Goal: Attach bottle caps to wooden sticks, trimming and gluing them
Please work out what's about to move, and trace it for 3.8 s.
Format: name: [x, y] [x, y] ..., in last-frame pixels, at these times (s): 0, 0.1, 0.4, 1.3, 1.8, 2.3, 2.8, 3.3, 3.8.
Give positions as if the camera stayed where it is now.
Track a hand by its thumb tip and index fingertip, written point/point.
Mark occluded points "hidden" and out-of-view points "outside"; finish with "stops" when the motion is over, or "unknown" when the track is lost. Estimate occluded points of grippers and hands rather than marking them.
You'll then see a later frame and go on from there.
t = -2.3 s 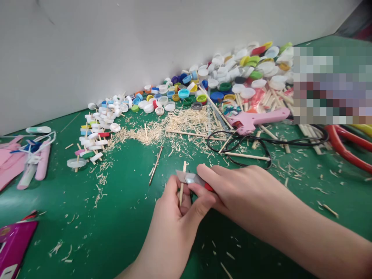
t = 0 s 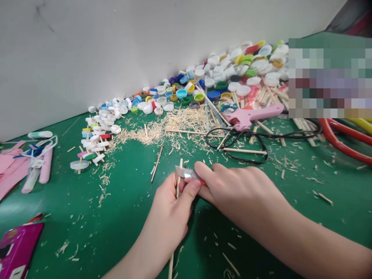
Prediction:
wooden stick: [178, 188] [181, 183] [184, 186] [184, 186] [183, 183] [187, 186] [189, 172] [188, 184] [191, 185]
red utility knife: [195, 176] [204, 165] [207, 167] [204, 180] [199, 176] [204, 164] [202, 160] [201, 175] [204, 174]
left hand: [202, 174]/[196, 188] [202, 176]/[190, 198] [199, 180]/[190, 202] [211, 186]/[198, 185] [205, 180]/[199, 187] [202, 182]/[194, 203] [196, 168]/[198, 187] [224, 186]/[208, 191] [213, 180]/[204, 196]
right hand: [201, 175]/[209, 177] [203, 165]/[211, 166] [200, 167]/[214, 170] [197, 183]/[211, 180] [203, 174]/[215, 177] [201, 161]/[215, 166] [208, 169]/[210, 171] [200, 177]/[214, 181] [216, 172]/[221, 179]

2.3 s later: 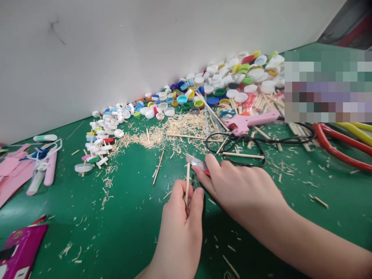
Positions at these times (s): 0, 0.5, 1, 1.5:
wooden stick: [187, 188] [189, 174] [189, 186] [192, 187]
red utility knife: [203, 167] [202, 163] [201, 177] [204, 176]
left hand: [202, 184]/[195, 205] [196, 171]/[198, 189] [222, 187]/[207, 193] [212, 182]/[204, 198]
right hand: [200, 164]/[215, 169] [208, 171]/[210, 174] [200, 180]/[213, 183] [215, 174]/[220, 181]

